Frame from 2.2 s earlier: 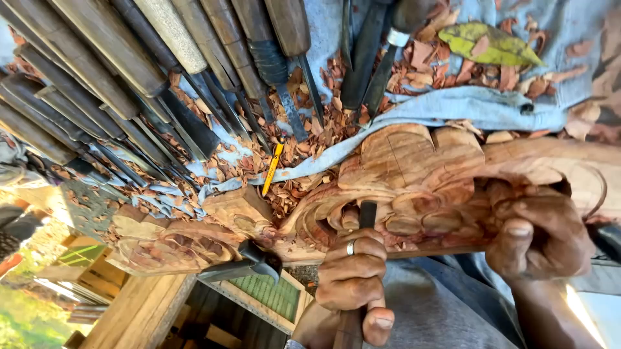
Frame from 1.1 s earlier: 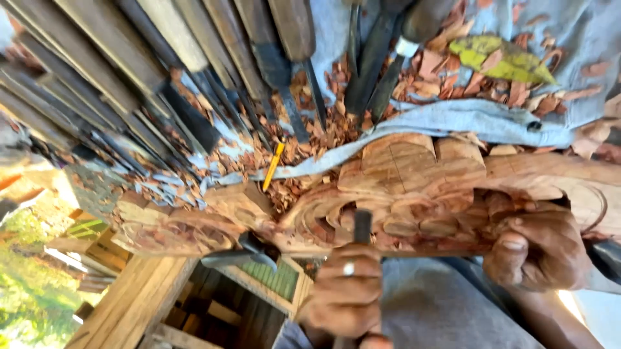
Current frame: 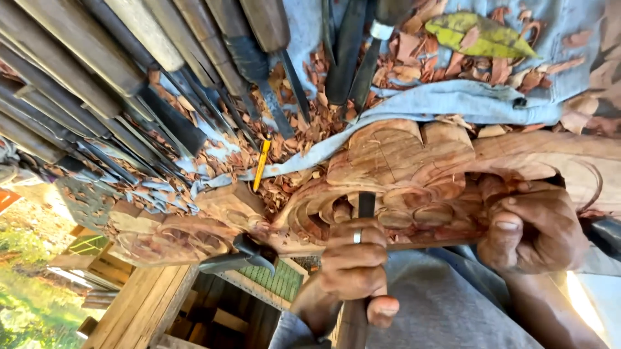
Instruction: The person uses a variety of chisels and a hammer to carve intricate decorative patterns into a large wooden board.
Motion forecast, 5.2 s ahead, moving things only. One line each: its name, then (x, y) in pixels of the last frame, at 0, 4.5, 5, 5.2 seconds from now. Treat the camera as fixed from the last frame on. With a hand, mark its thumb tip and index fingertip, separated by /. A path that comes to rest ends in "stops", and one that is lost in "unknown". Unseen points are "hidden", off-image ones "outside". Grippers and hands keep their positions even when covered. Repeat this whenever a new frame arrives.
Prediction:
dark wooden-handled chisel: (359, 281) (434, 332) (333, 315) (330, 330)
left hand: (396, 305)/(376, 281) outside/(415, 285) outside/(338, 283) outside/(330, 293)

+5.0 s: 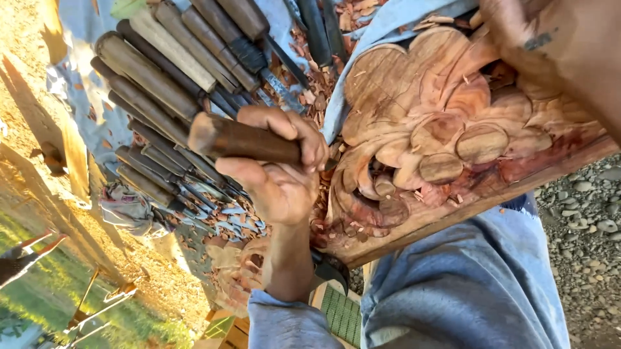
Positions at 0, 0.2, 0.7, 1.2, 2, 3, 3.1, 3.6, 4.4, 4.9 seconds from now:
dark wooden-handled chisel: (277, 148) (279, 166) (320, 262) (331, 208) (334, 197) (340, 182) (342, 182) (340, 185) (336, 193) (337, 181)
left hand: (224, 174)/(287, 133) (254, 198)/(287, 149) (337, 273)/(320, 239) (328, 224)/(331, 205) (332, 208)/(326, 207) (340, 201)/(336, 193) (339, 200)/(336, 190) (340, 203)/(334, 193) (334, 215)/(330, 204) (335, 204)/(325, 203)

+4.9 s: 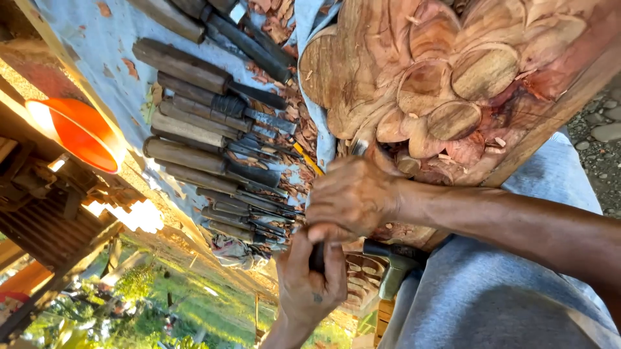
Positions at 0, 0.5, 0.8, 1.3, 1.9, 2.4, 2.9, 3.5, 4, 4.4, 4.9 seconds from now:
dark wooden-handled chisel: (328, 221) (331, 222) (331, 218) (328, 212) (329, 223) (317, 229) (231, 239) (246, 201) (240, 190) (241, 193) (241, 187)
left hand: (333, 244)/(323, 244) (334, 238)/(326, 237) (334, 248)/(325, 247) (331, 233)/(324, 232) (333, 244)/(324, 246) (310, 239)/(312, 226) (222, 250)/(233, 221) (234, 237)/(261, 184) (233, 221)/(262, 162) (233, 208)/(263, 161) (233, 207)/(264, 159)
right hand: (310, 243)/(331, 222) (313, 234)/(331, 218) (313, 245)/(334, 224) (310, 227)/(334, 212) (312, 246)/(329, 223) (314, 242)/(303, 205) (343, 222)/(319, 182) (374, 54)/(376, 8) (317, 49)/(326, 21) (301, 42)/(304, 15) (303, 49)/(313, 11)

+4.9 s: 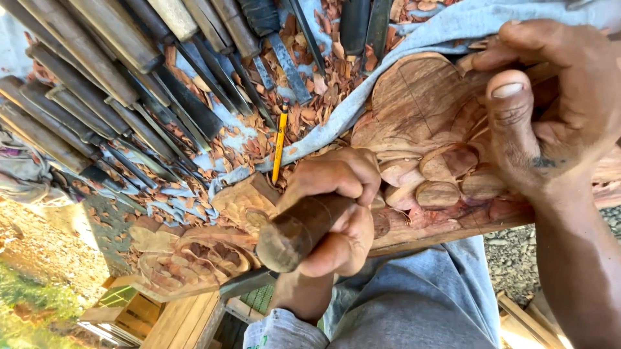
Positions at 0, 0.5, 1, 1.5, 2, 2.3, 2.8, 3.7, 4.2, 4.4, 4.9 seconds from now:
dark wooden-handled chisel: (312, 221) (282, 211) (289, 227) (257, 213) (292, 211) (258, 198) (438, 158) (279, 171) (255, 330) outside outside
left hand: (320, 267)/(355, 186) (238, 246)/(294, 185) (296, 283)/(347, 189) (196, 269)/(271, 208) (298, 265)/(351, 198) (190, 228)/(274, 198) (420, 223)/(435, 177) (314, 274)/(387, 205) (221, 341)/(280, 319) outside/(243, 347) outside
right hand: (499, 87)/(523, 46) (498, 94)/(523, 48) (503, 91)/(525, 53) (504, 89)/(529, 52) (514, 84)/(537, 54) (522, 73)/(547, 49) (520, 75)/(532, 54) (505, 63)/(522, 49) (435, 186)/(459, 167) (356, 255)/(389, 231) (345, 252)/(369, 232)

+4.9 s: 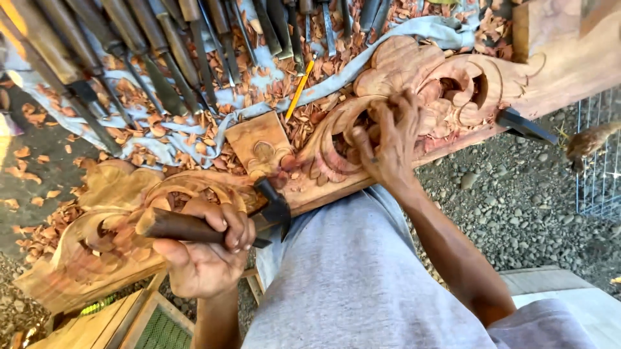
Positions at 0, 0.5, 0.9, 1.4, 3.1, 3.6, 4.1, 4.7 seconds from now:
dark wooden-handled chisel: (204, 231) (227, 224) (231, 224) (243, 232) hidden (148, 18) stops
black claw hammer: (260, 219) (260, 219) (260, 219) (260, 219) (260, 219) (213, 235) (202, 237) (202, 238)
left hand: (156, 247)/(219, 226) (187, 248)/(242, 230) (194, 245)/(245, 230) (220, 251)/(262, 235) (180, 155)/(172, 142) (208, 240)/(189, 231) (191, 237)/(177, 231) (187, 238)/(170, 231)
right hand: (355, 130)/(377, 104) (339, 142)/(367, 110) (343, 144)/(367, 109) (417, 134)/(422, 121) unknown

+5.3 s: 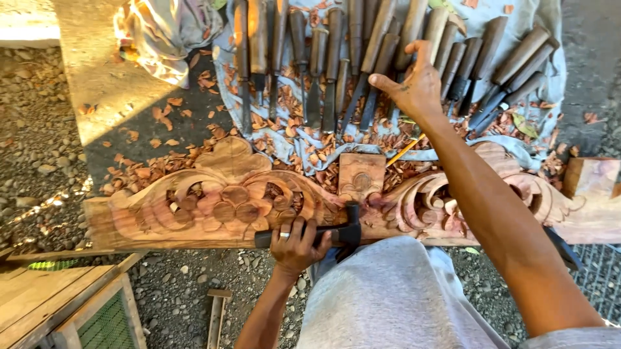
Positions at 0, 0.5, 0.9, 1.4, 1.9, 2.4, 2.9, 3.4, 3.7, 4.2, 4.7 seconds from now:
black claw hammer: (318, 236) (319, 236) (321, 232) (312, 230) (246, 181) (330, 136) (404, 119) (361, 86) (368, 118) (404, 100) (347, 112)
brown wooden-handled gouge: (332, 73) (332, 73) (344, 69) (409, 143) (369, 231) (384, 188) (388, 182) (391, 178) (392, 178) (388, 183) (391, 184)
left hand: (327, 229)/(312, 218) (327, 229)/(312, 219) (331, 225)/(316, 212) (362, 241)/(352, 217) (302, 189)/(300, 180) (406, 181)/(404, 163) (463, 156)/(452, 134) (421, 150)/(420, 137) (431, 155)/(447, 134) (452, 138)/(462, 124) (411, 149)/(424, 100)
right hand: (371, 83)/(409, 54) (367, 81)/(401, 58) (330, 111)/(347, 82) (427, 188)/(423, 171) (405, 252)/(407, 231) (424, 194)/(414, 193) (428, 190)/(423, 186) (433, 189)/(425, 184) (433, 190)/(425, 185) stops

